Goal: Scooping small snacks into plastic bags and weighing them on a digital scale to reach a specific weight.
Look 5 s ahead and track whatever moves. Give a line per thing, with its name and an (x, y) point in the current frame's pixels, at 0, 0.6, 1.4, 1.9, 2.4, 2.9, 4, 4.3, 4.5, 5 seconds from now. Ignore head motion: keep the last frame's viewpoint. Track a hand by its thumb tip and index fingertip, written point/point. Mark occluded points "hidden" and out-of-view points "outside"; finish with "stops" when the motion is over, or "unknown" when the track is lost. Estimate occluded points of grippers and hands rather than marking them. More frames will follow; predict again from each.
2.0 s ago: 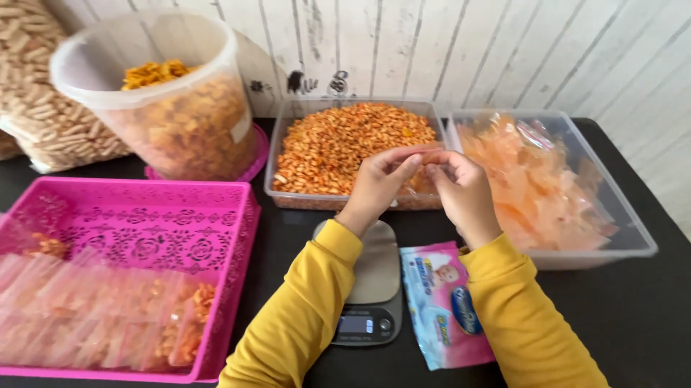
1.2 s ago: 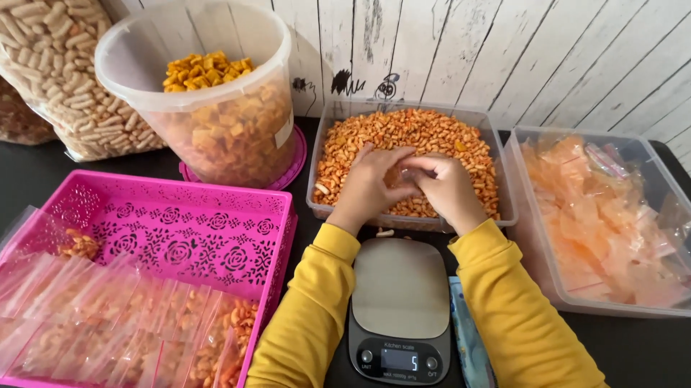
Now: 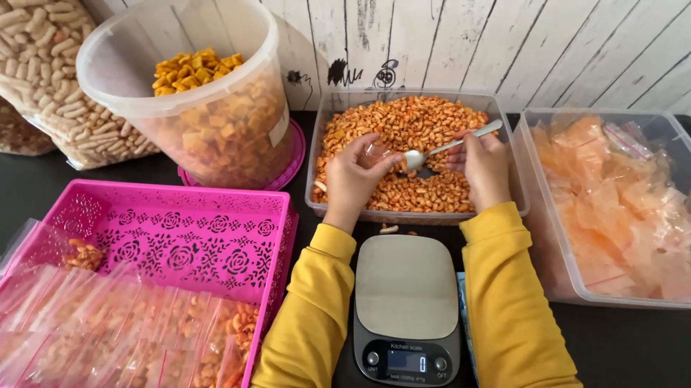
small clear zip bag: (374, 157) (381, 157) (378, 159) (381, 162) (375, 159) (375, 160) (377, 160) (369, 155) (369, 151) (415, 232)
metal spoon: (449, 145) (440, 133) (458, 143) (421, 144) (451, 144) (449, 150) (402, 141) (430, 144) (433, 181) (431, 189)
left hand: (405, 159)/(381, 136) (412, 168)/(380, 133) (411, 168)/(378, 134) (410, 170)/(385, 135) (396, 158)/(373, 125) (399, 159)/(371, 126) (403, 166)/(377, 125) (388, 153)/(364, 119) (381, 146)/(371, 113) (417, 218)/(451, 161)
right hand: (468, 139)/(457, 138) (461, 124)/(448, 123) (475, 139)/(465, 136) (430, 142)/(420, 140) (472, 134)/(463, 134) (466, 143)/(457, 141) (408, 136)/(401, 136) (449, 148)/(438, 139) (440, 188)/(432, 175) (433, 202)/(426, 194)

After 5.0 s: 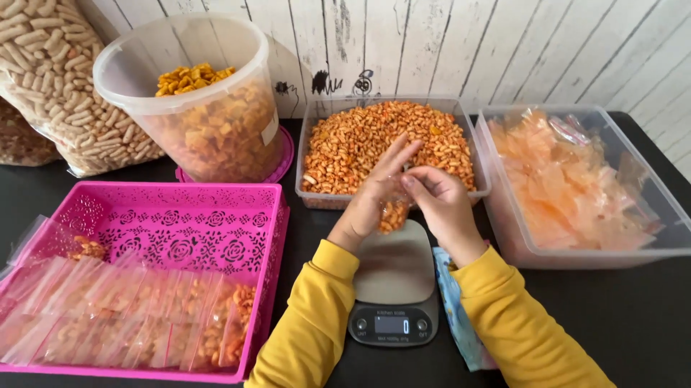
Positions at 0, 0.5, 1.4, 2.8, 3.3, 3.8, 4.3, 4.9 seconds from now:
small clear zip bag: (394, 207) (402, 261) (389, 263) (383, 147) (379, 146) (351, 139) (352, 142) (355, 143)
metal spoon: (407, 173) (406, 181) (406, 181) (406, 181) (406, 181) (407, 183) (420, 147) (441, 128)
left hand: (394, 192)/(419, 141) (390, 236)/(388, 233) (334, 215)/(335, 208) (388, 155)/(371, 159) (395, 167)/(379, 109) (376, 141)/(357, 118) (378, 144)/(359, 122) (380, 148)/(359, 123)
right hand: (407, 178)/(401, 173) (409, 233)/(409, 231) (442, 219)/(436, 211) (414, 144)/(414, 134) (394, 142)/(382, 135) (411, 182)/(401, 181) (428, 135)/(422, 146) (459, 113)/(444, 124)

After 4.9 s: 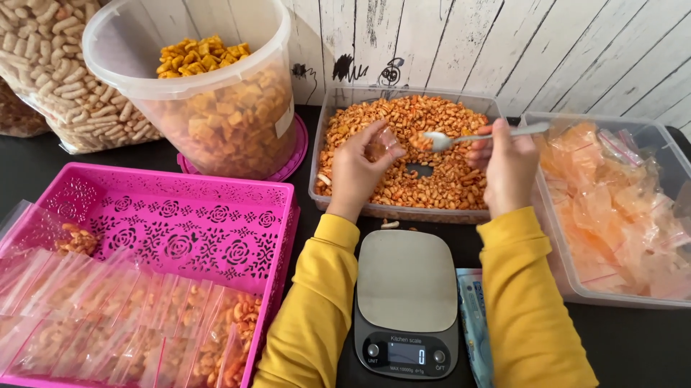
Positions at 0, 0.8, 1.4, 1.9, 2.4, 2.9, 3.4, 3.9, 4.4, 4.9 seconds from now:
small clear zip bag: (380, 145) (377, 147) (378, 149) (419, 189) (414, 286) (403, 288) (403, 288) (403, 288) (398, 297) (122, 273)
metal spoon: (480, 137) (450, 131) (437, 190) stops
left hand: (408, 153)/(386, 122) (400, 152)/(377, 109) (392, 149)/(389, 122) (424, 161)/(423, 120) (403, 260)/(402, 252) (348, 233)/(345, 220) (357, 237)/(354, 225) (387, 250)/(384, 244) (388, 281)/(385, 273) (105, 283)/(101, 275)
right hand: (504, 121)/(483, 131) (462, 131)/(451, 126) (409, 209)/(431, 182) (437, 166)/(437, 155) (432, 256)/(429, 249) (459, 244)/(452, 229) (463, 240)/(457, 230) (455, 244)/(450, 235) (412, 279)/(409, 250) (129, 259)/(122, 260)

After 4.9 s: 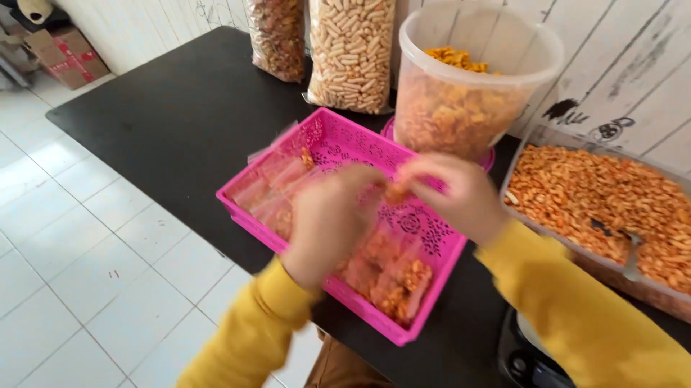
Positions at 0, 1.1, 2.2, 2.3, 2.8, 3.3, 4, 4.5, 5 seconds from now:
left hand: (377, 192)/(384, 185) (319, 141)/(306, 130) outside outside outside outside outside outside outside
right hand: (404, 183)/(400, 182) (334, 155)/(329, 151) outside outside outside outside outside outside outside

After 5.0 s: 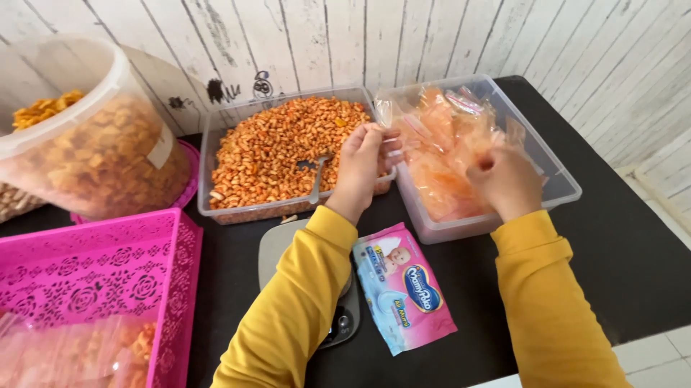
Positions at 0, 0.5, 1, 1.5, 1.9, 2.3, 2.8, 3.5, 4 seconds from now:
metal spoon: (318, 178) (318, 178) (318, 178) (318, 178) (318, 178) (318, 178) (318, 178) (305, 176) (336, 118)
small clear zip bag: (387, 124) (364, 139) (298, 151) (262, 141) (283, 141) (282, 164) (284, 163) (262, 145) (262, 146)
left hand: (380, 131)/(385, 135) (360, 152)/(373, 159) (296, 155)/(293, 143) (271, 148)/(255, 151) (278, 159)/(270, 133) (297, 183)/(281, 131) (303, 186)/(286, 129) (282, 155)/(258, 127) (285, 156)/(261, 130)
right hand: (463, 167)/(479, 170) (385, 150)/(382, 144) (301, 141)/(296, 125) (284, 134)/(274, 134) (289, 148)/(272, 120) (296, 156)/(283, 155) (297, 151)/(283, 148) (310, 170)/(306, 167) (348, 111)/(349, 110)

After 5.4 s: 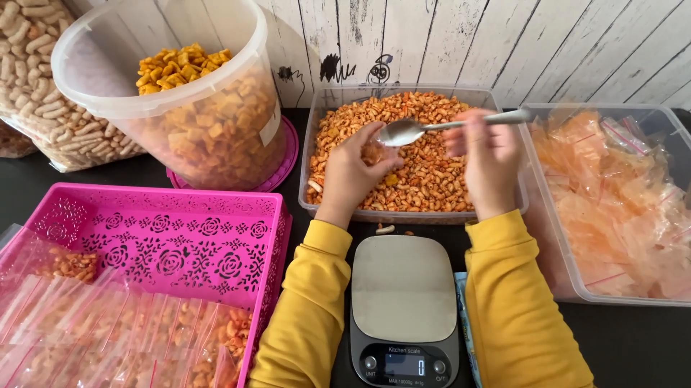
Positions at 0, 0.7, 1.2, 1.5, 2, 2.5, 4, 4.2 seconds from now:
metal spoon: (448, 125) (437, 151) (469, 127) (460, 122) (432, 156) (435, 155) (419, 123) (446, 136)
small clear zip bag: (376, 150) (374, 143) (379, 147) (377, 146) (374, 143) (374, 143) (365, 142) (356, 139)
left hand: (405, 167)/(382, 125) (403, 157)/(376, 122) (405, 162)/(381, 123) (408, 163)/(379, 121) (406, 156)/(375, 120) (404, 157)/(374, 120) (394, 151)/(365, 115) (382, 139)/(365, 114)
right hand: (475, 114)/(461, 119) (447, 140)/(437, 146) (489, 114)/(476, 122) (488, 112)/(473, 116) (448, 139)/(438, 148) (454, 138)/(445, 146) (429, 126)/(424, 118) (449, 150)/(444, 138)

